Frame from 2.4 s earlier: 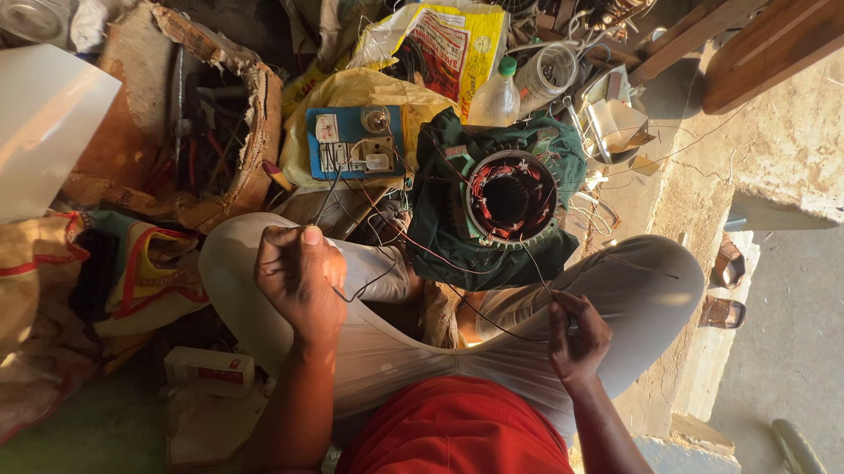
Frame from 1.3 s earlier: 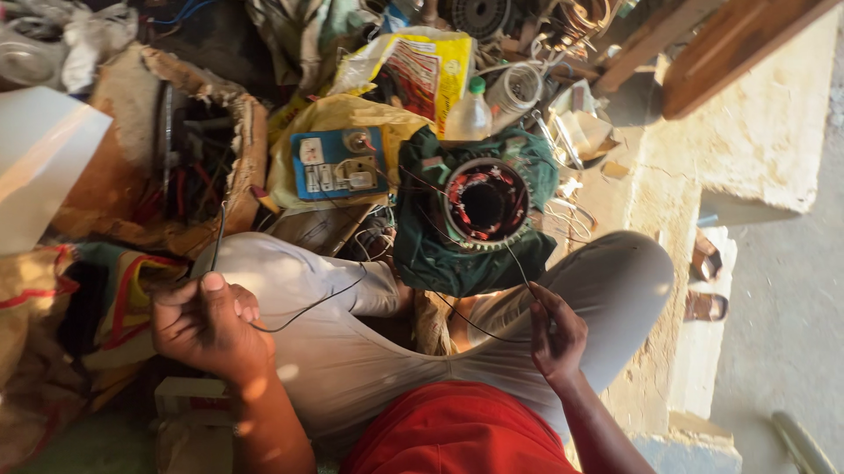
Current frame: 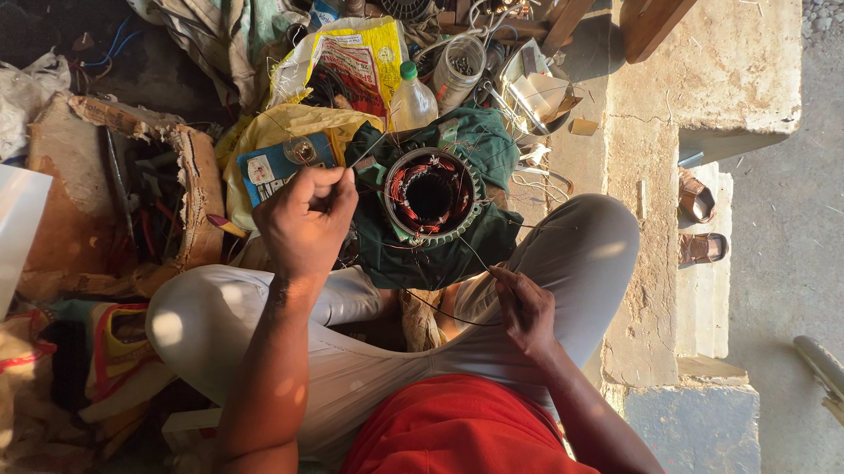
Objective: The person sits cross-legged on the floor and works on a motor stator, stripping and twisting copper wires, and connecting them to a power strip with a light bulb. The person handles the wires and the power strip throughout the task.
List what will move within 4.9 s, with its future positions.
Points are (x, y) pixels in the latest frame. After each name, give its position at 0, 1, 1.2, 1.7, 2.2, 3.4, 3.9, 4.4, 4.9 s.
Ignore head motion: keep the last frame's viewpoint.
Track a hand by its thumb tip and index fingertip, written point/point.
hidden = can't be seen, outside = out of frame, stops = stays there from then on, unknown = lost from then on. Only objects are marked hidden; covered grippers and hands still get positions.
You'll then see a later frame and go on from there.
black test lead wire with bare tip: (361, 157) (376, 140) (381, 141) (376, 144) (368, 151) (378, 146) (376, 142) stops
black test lead wire with bare tip: (479, 258) (446, 227) (436, 187) (427, 183) (425, 188) (428, 185) stops
left hand: (348, 175)/(336, 179) (357, 153)/(346, 157) (360, 154)/(347, 159) (357, 156)/(345, 160) (348, 164)/(338, 168) (361, 159)/(352, 164) (360, 155)/(348, 159) stops
right hand: (500, 282)/(493, 267) (468, 259)/(464, 240) (450, 223)/(448, 202) (440, 220)/(438, 198) (441, 223)/(437, 202) (440, 220)/(439, 197) (439, 222)/(437, 201) (441, 223)/(439, 202) (445, 221)/(444, 201)

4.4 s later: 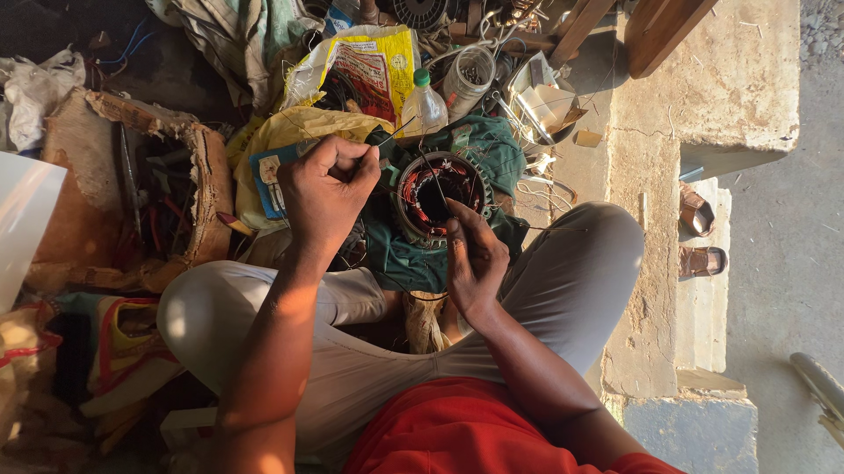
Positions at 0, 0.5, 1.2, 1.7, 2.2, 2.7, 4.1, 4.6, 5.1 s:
black test lead wire with bare tip: (390, 136) (388, 136) (386, 136) (385, 135) (381, 133) (367, 137) (348, 138) (184, 141) (240, 135)
black test lead wire with bare tip: (440, 188) (443, 185) (445, 194) (440, 188) (452, 189) (449, 198) (474, 265) (476, 260) (473, 248)
left hand: (375, 151)/(363, 155) (373, 152)/(361, 155) (372, 152)/(359, 157) (371, 152)/(358, 156) (367, 151)/(353, 155) (357, 151)/(342, 155) (337, 156)/(324, 160) (176, 161)/(171, 181) (228, 156)/(219, 160)
right hand: (452, 223)/(450, 202) (455, 221)/(455, 202) (454, 230)/(453, 211) (451, 223)/(450, 203) (460, 223)/(459, 202) (462, 232)/(460, 212) (494, 292)/(489, 277) (494, 288)/(492, 272) (487, 278)/(486, 261)

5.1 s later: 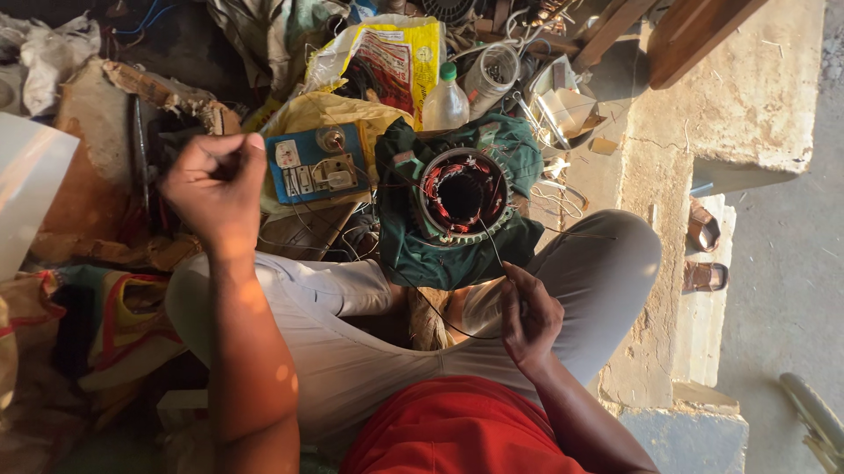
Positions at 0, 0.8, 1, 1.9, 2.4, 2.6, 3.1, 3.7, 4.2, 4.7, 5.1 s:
black test lead wire with bare tip: (272, 118) (382, 170) (379, 168) (422, 180) (416, 164) (419, 164) (421, 166) (416, 159) (414, 156) (410, 159) (409, 151)
black test lead wire with bare tip: (496, 250) (499, 267) (503, 270) (511, 271) (572, 255) (591, 229) (588, 205) (580, 200) (582, 200) (579, 201) (589, 204)
left hand: (258, 139)/(249, 142) (359, 182)/(349, 179) (358, 181)/(349, 177) (409, 189)/(396, 187) (397, 176)/(385, 178) (398, 176)/(387, 181) (401, 178)/(388, 185) (398, 176)/(386, 179) (394, 172)/(384, 177) (394, 173)/(382, 181) (384, 169)/(379, 172)
right hand: (507, 281)/(509, 264) (515, 295)/(513, 278) (520, 298)/(517, 280) (529, 302)/(528, 283) (572, 288)/(575, 274) (593, 267)/(596, 252) (594, 240)/(600, 223) (588, 234)/(592, 218) (589, 235)/(593, 219) (586, 234)/(591, 218) (593, 237)/(597, 221)

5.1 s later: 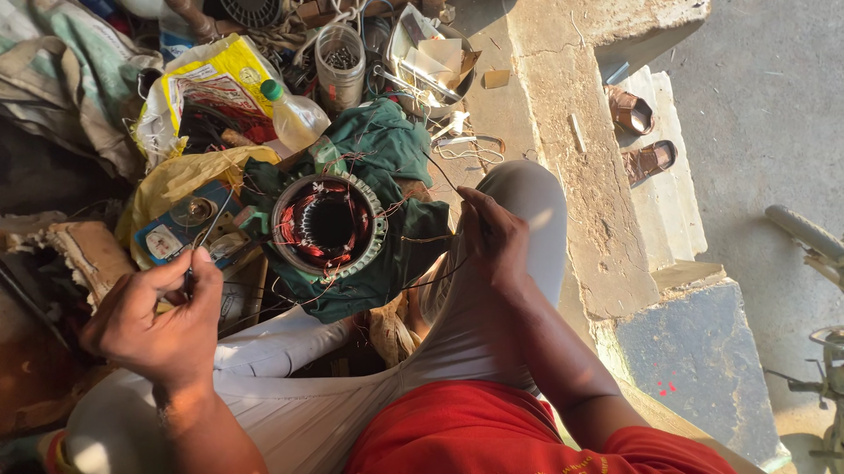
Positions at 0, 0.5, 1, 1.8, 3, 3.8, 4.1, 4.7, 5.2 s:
black test lead wire with bare tip: (215, 221) (194, 228) (176, 240) (178, 231) (180, 233) (123, 259) (45, 271) (89, 237) (5, 275)
black test lead wire with bare tip: (446, 176) (485, 178) (482, 180) (472, 163) (464, 180) (525, 227) (400, 280) (349, 287) (347, 280)
left hand: (197, 253)/(186, 261) (181, 261)/(164, 270) (161, 263)/(144, 280) (157, 268)/(147, 271) (166, 260)/(152, 270) (104, 290)/(99, 307) (42, 307)/(39, 321) (83, 265)/(85, 274) (9, 311)/(7, 327)
right hand: (465, 206)/(460, 190) (501, 209)/(501, 193) (493, 208)/(493, 192) (488, 193)/(489, 175) (482, 209)/(484, 196) (521, 267)/(523, 250) (425, 300)/(421, 286) (371, 301)/(365, 288) (373, 294)/(364, 281)

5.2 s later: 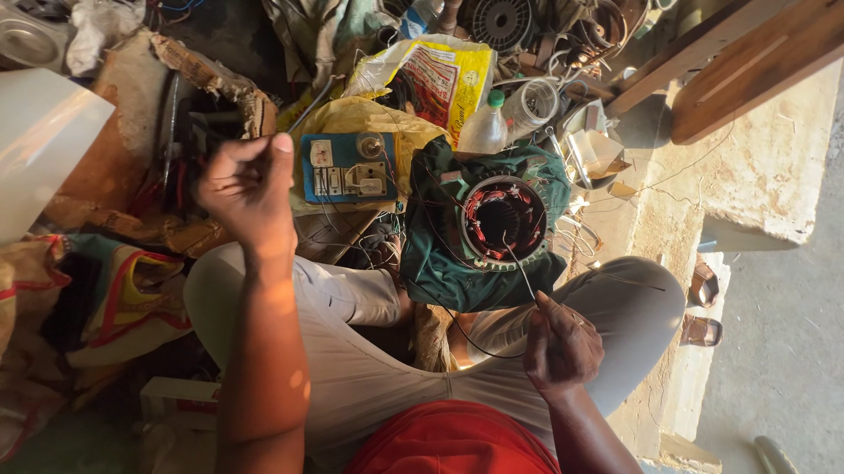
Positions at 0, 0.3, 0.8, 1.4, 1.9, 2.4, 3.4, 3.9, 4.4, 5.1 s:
black test lead wire with bare tip: (306, 112) (334, 132) (484, 188) (484, 187) (476, 188) (476, 191) (456, 198) (449, 194) stops
black test lead wire with bare tip: (526, 280) (543, 239) (552, 223) (527, 231) (519, 229) (521, 228) (516, 231) (521, 302) (523, 303) (531, 295)
left hand: (286, 139)/(276, 149) (314, 152)/(306, 163) (465, 197)/(454, 194) (461, 198)/(451, 194) (455, 200)/(445, 198) (454, 203)/(444, 198) (435, 207)/(426, 205) (429, 205)/(420, 201) stops
right hand: (539, 305)/(548, 290) (547, 273)/(553, 254) (555, 253)/(564, 233) (530, 265)/(542, 244) (523, 261)/(534, 242) (522, 260)/(531, 241) (519, 270)/(530, 249) (531, 334)/(535, 317) (533, 336)/(537, 316) (541, 330)/(542, 310)

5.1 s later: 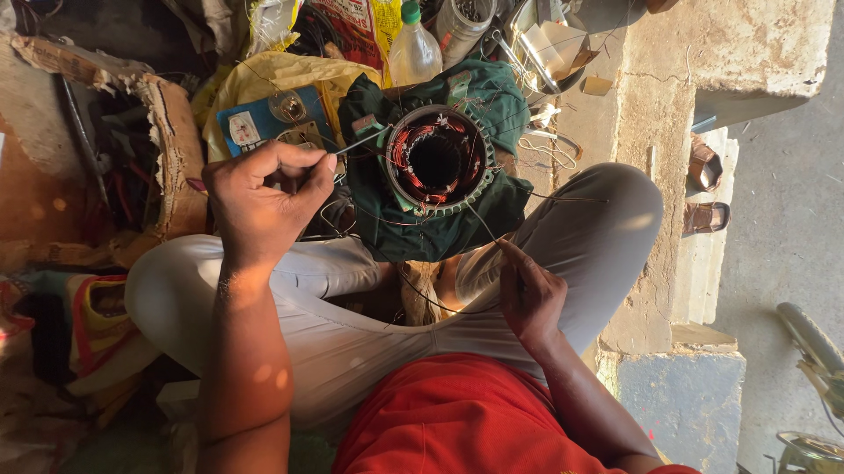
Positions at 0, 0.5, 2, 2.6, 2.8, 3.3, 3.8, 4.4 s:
black test lead wire with bare tip: (352, 146) (367, 183) (388, 325) (410, 301) (389, 287) (363, 279) (382, 254) (366, 263)
black test lead wire with bare tip: (487, 228) (480, 234) (402, 330) (428, 328) (408, 295) (380, 287) (414, 262) (414, 285)
left hand: (331, 160)/(318, 160) (335, 193)/(321, 189) (384, 345)/(392, 331) (50, 227)/(21, 230) (217, 144)/(185, 126) (247, 118)/(213, 103) (249, 132)/(246, 116) (203, 173)/(142, 156)
right hand: (504, 260)/(499, 240) (500, 264)/(498, 243) (407, 370)/(413, 352) (433, 334)/(435, 328) (421, 322)/(423, 316) (403, 326)/(404, 313) (419, 291)/(420, 285) (492, 221)/(508, 194)

